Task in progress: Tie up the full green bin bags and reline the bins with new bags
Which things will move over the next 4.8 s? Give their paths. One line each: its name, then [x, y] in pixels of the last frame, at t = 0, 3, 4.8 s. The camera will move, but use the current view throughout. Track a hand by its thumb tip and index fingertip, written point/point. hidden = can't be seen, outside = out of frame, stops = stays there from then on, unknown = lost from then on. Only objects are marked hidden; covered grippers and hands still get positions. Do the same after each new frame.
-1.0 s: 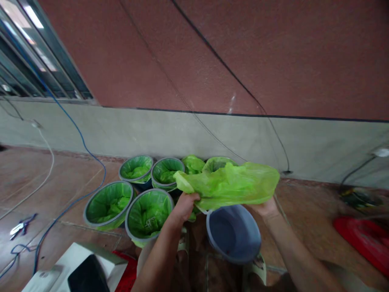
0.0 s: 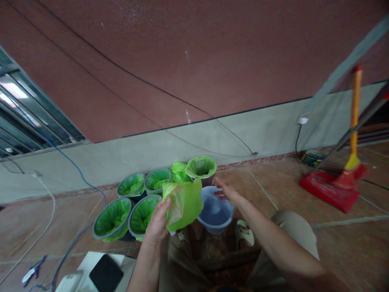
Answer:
green plastic bin bag: [184, 204] [212, 213] [211, 181]
right hand: [216, 178]/[215, 182] [246, 192]/[247, 186] [240, 214]/[251, 225]

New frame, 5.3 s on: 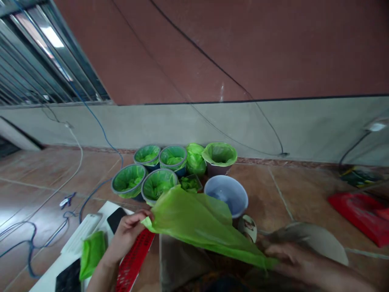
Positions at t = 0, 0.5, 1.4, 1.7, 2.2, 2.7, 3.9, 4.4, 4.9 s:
green plastic bin bag: [198, 225] [188, 252] [188, 234] [189, 227] [181, 223] [189, 199] [199, 198] [184, 233] [187, 231]
right hand: [269, 254]/[270, 257] [179, 198]/[182, 195] [198, 184]/[195, 178] [198, 182]/[199, 181] [173, 199]/[170, 184] [189, 185]/[170, 180] unknown

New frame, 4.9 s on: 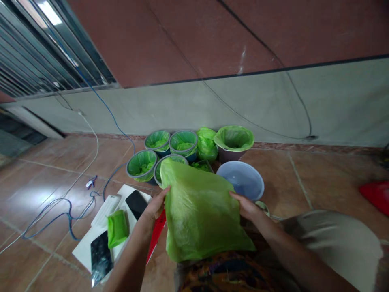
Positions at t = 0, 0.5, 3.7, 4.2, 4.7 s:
green plastic bin bag: [201, 213] [210, 204] [245, 182] stops
right hand: [229, 193]/[224, 194] [265, 174]/[258, 166] [246, 173]/[246, 171] unknown

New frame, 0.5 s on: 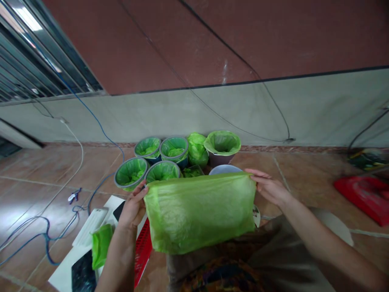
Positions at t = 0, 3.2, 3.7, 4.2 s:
green plastic bin bag: [201, 211] [235, 186] stops
left hand: [151, 189]/[148, 180] [220, 167]/[218, 165] unknown
right hand: [250, 178]/[244, 171] [235, 177]/[235, 175] unknown

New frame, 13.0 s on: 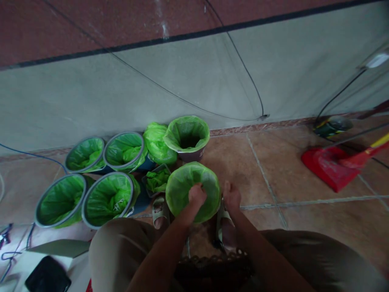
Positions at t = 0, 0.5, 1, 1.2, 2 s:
green plastic bin bag: [192, 191] [191, 193] [192, 195] [191, 195] [199, 188]
right hand: [226, 182]/[222, 187] [211, 177]/[212, 174] [212, 180]/[215, 175] [210, 169]/[208, 167] [218, 180]/[219, 180]

